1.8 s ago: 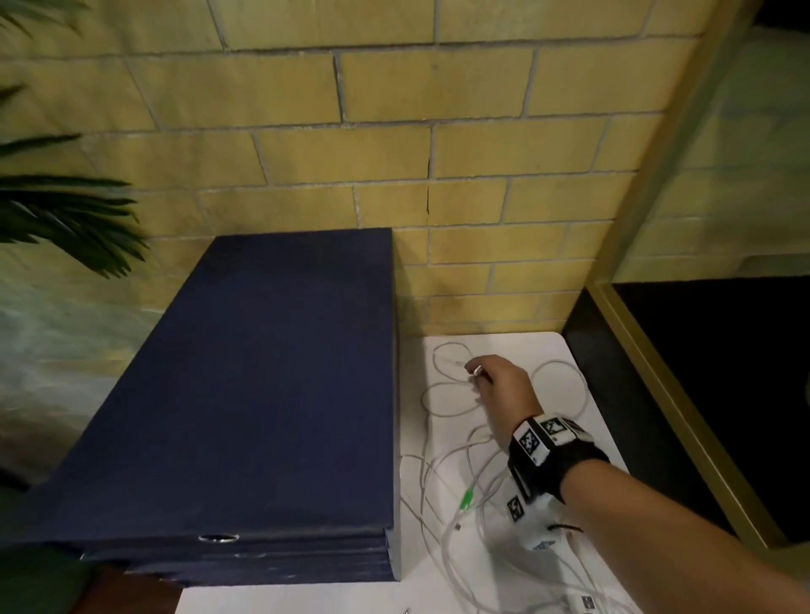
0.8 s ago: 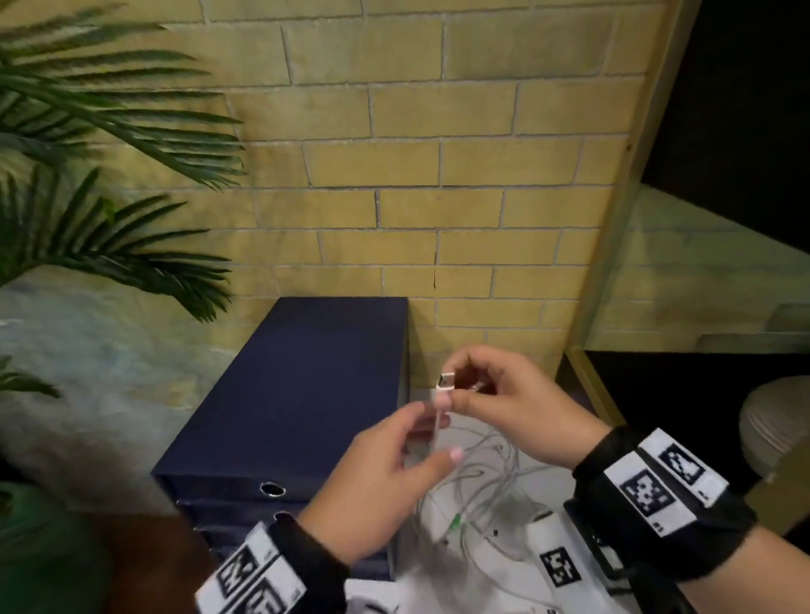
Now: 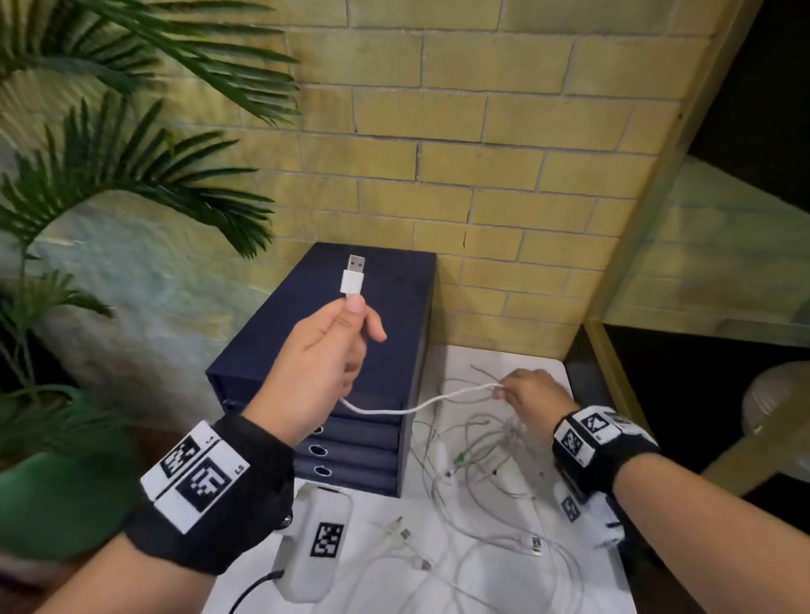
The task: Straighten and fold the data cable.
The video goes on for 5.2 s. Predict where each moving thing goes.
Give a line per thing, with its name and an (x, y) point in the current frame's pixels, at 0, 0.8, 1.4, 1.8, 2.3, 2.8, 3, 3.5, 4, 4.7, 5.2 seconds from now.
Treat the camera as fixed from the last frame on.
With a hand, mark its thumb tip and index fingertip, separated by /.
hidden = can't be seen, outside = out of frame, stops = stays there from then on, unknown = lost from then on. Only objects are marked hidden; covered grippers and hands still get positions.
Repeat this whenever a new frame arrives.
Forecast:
white USB data cable: (424, 404) (463, 317) (466, 372) (416, 342) (442, 300) (453, 272) (442, 285) (441, 378) (389, 459) (398, 436) (413, 431)
white USB data cable: (494, 538) (494, 538) (494, 538) (494, 538) (494, 538) (494, 538) (494, 538) (494, 538) (494, 538) (450, 518) (470, 506)
left hand: (357, 298)/(377, 341) (395, 324)/(410, 349) (457, 364)/(449, 395) (381, 331)/(389, 364) (385, 345)/(393, 376) (388, 350)/(390, 381) (383, 345)/(385, 377) (403, 378)/(404, 409) (384, 400)/(401, 414) (397, 438)/(415, 452) (412, 441)/(420, 472)
right hand: (500, 393)/(497, 401) (505, 340)/(504, 339) (484, 394)/(479, 399) (519, 410)/(508, 417) (547, 310)/(534, 309) (561, 294)/(542, 287) (547, 318)/(528, 311) (570, 380)/(552, 382) (514, 521)/(504, 526) (473, 557)/(468, 558) (473, 488)/(481, 483)

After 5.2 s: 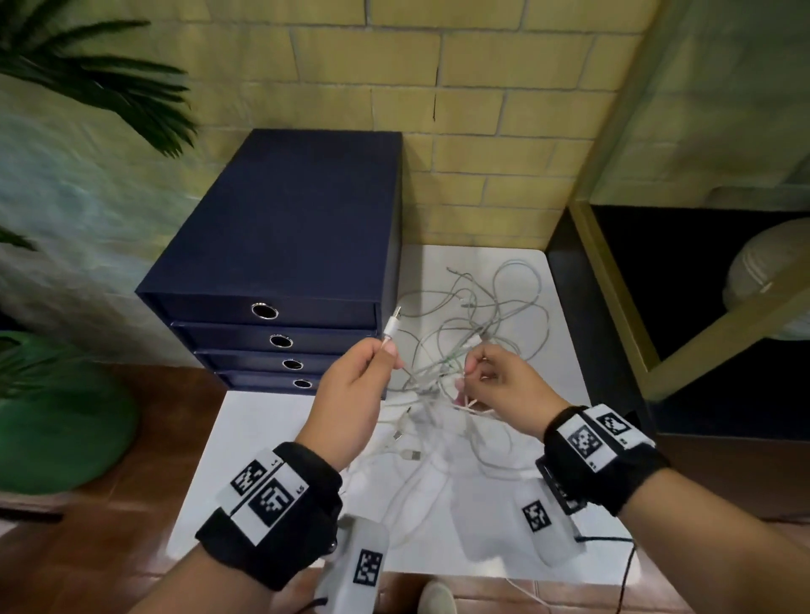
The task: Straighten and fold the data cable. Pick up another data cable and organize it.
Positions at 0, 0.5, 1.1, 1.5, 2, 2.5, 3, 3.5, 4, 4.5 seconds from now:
white USB data cable: (390, 332) (398, 318) (394, 308) (390, 312) (386, 309) (396, 309) (358, 283) (344, 390) (337, 256) (375, 267)
white USB data cable: (462, 405) (478, 403) (488, 373) (468, 369) (483, 370) (440, 429) (380, 438) (345, 521) (515, 394) (457, 300)
left hand: (389, 343)/(401, 373) (398, 331)/(406, 362) (394, 322)/(406, 349) (391, 326)/(403, 352) (383, 323)/(406, 331) (400, 327)/(422, 341) (366, 295)/(383, 328) (296, 267)/(278, 294) (413, 264)/(371, 285) (391, 266)/(408, 300)
right hand: (459, 382)/(467, 377) (456, 358)/(457, 319) (466, 316)/(459, 296) (458, 331)/(470, 314) (457, 294)/(468, 284) (403, 339)/(419, 333) (396, 443)/(398, 421) (465, 382)/(481, 408) (454, 281)/(440, 280) (427, 313)/(419, 311)

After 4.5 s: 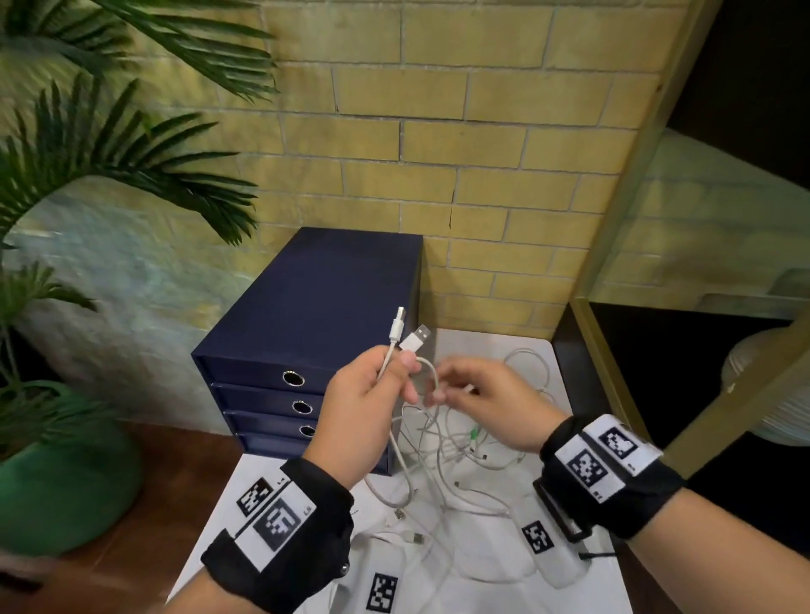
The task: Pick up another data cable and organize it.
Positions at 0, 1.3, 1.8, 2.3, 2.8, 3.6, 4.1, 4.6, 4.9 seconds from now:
white USB data cable: (391, 348) (364, 439) (365, 437) (422, 408) (434, 403) (386, 441) (382, 437) (389, 411) (402, 394)
white USB data cable: (430, 373) (507, 331) hidden hidden hidden hidden hidden hidden hidden
white USB cable with green tag: (458, 441) (458, 441) (458, 441) (458, 441) (458, 441) (458, 441) (470, 477) (487, 400) (502, 339)
left hand: (404, 348)/(416, 377) (319, 324)/(313, 363) (361, 352)/(342, 355) (345, 341)/(335, 372) (363, 344)/(341, 388) (353, 361)/(360, 391) (346, 359)/(352, 390) (340, 329)/(356, 350) (344, 278)/(380, 294)
right hand: (433, 389)/(425, 388) (533, 280)/(518, 278) (394, 433)/(386, 400) (474, 379)/(489, 375) (499, 344)/(520, 343) (479, 487)/(485, 459) (497, 489)/(492, 487) (500, 386)/(503, 384) (512, 288)/(499, 294)

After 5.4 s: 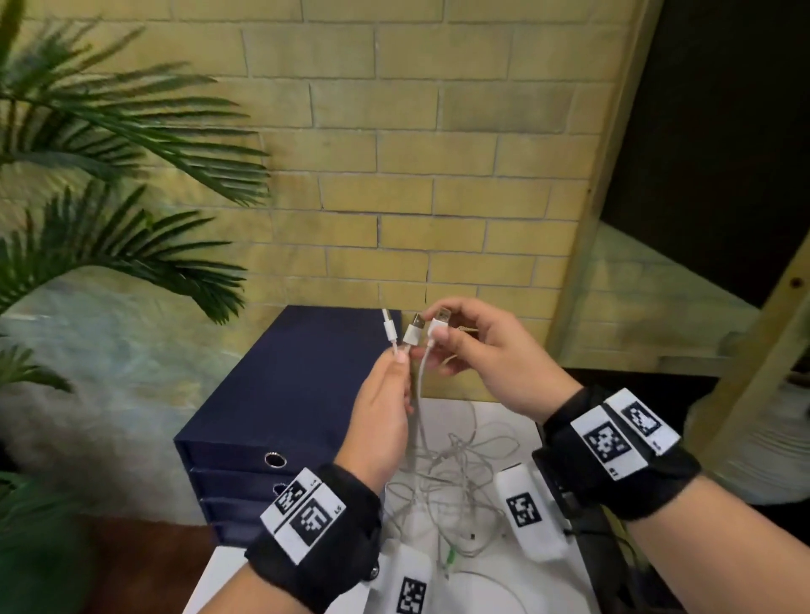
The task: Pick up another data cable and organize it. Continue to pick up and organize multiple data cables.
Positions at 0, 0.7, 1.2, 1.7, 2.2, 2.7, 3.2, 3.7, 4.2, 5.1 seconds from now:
white USB data cable: (392, 337) (420, 339) (402, 427) (374, 459) (369, 460) (371, 474) (380, 475) (372, 477) (351, 484) (403, 402)
white USB cable with green tag: (420, 399) (443, 391) (424, 386) (422, 374) (431, 342) (419, 366) (443, 358) (435, 362) (368, 405) hidden
left hand: (400, 346)/(435, 354) (433, 352)/(454, 358) (383, 326)/(396, 339) (369, 330)/(361, 362) (342, 321)/(336, 349) (391, 347)/(364, 363) (380, 336)/(380, 360) (347, 324)/(355, 348) (313, 327)/(315, 356) (316, 332)/(314, 371)
right hand: (432, 331)/(421, 320) (436, 326)/(434, 302) (436, 408)/(441, 427) (469, 344)/(468, 361) (480, 301)/(499, 326) (453, 372)/(454, 384) (469, 396)/(478, 410) (491, 398)/(488, 414) (481, 359)/(495, 324) (457, 360)/(455, 359)

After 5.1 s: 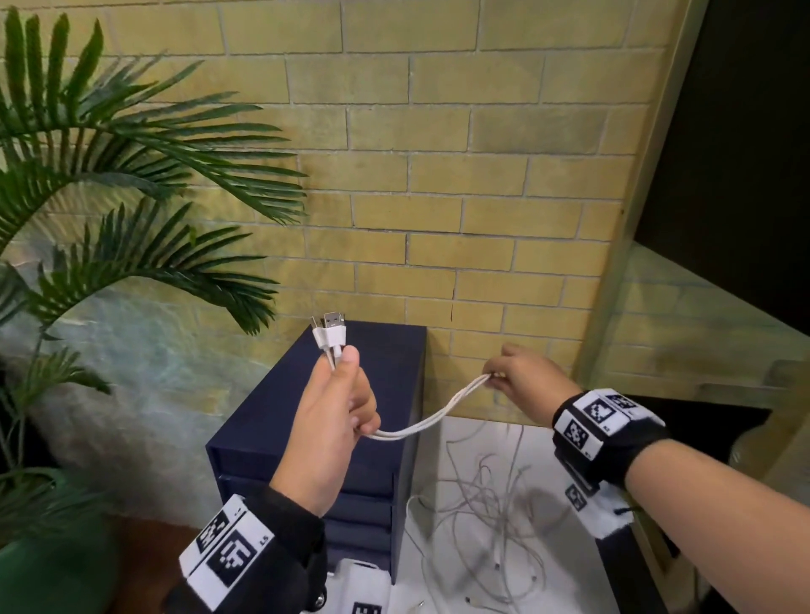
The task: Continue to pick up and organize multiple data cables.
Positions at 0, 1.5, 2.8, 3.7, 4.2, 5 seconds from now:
white USB data cable: (430, 420) (382, 565) (344, 475) (373, 501) (431, 467) (443, 481)
white USB data cable: hidden (481, 565) (352, 525) (405, 458) (455, 451) (483, 347)
left hand: (348, 347)/(346, 385) (339, 469)/(338, 501) (342, 476)/(357, 496) (403, 400)/(416, 426) (426, 376)/(428, 394) (433, 385)/(414, 399)
right hand: (485, 379)/(482, 378) (477, 585)/(471, 531) (371, 512)/(370, 484) (396, 454)/(419, 447) (465, 460)/(462, 468) (537, 329)/(519, 328)

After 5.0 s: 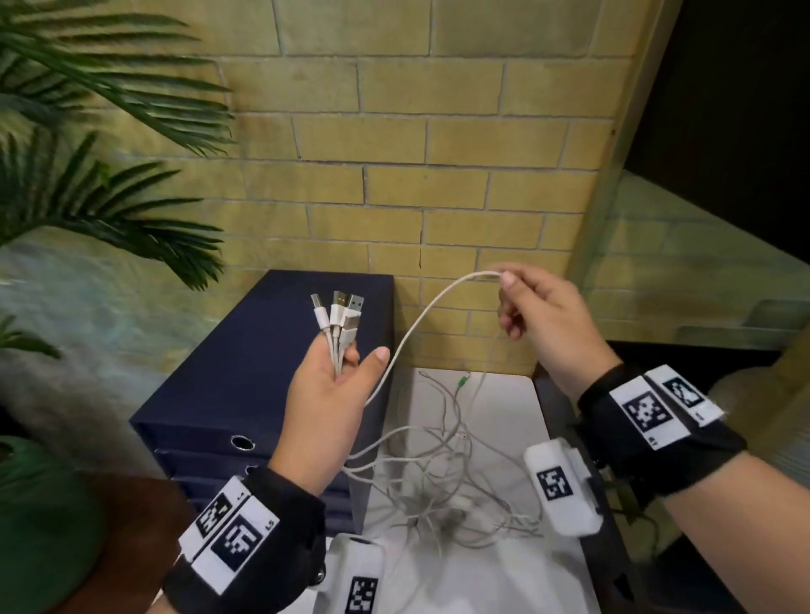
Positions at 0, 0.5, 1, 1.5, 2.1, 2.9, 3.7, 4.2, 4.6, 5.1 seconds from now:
white USB data cable: (386, 458) (384, 463) (347, 457) (404, 414) (416, 362) (384, 475) (296, 511) (294, 513) (317, 508) (370, 510)
white USB data cable: (437, 299) (439, 307) (374, 431) hidden hidden hidden hidden hidden hidden hidden
thin white USB cable: outside outside outside outside outside outside outside outside outside (356, 445)
left hand: (377, 347)/(352, 365) (362, 336)/(351, 366) (314, 321)/(332, 367) (290, 335)/(309, 381) (280, 341)/(301, 387) (278, 382)/(286, 425) (283, 404)/(284, 435) (299, 404)/(289, 440) (324, 406)/(336, 432) (369, 404)/(386, 436)
right hand: (503, 275)/(482, 274) (491, 255)/(486, 254) (393, 435)/(388, 380) (449, 391)/(455, 399) (484, 282)/(485, 278) (468, 460)/(467, 455) (368, 596)/(339, 573) (374, 595)/(369, 584) (369, 558)/(367, 551) (377, 415)/(372, 409)

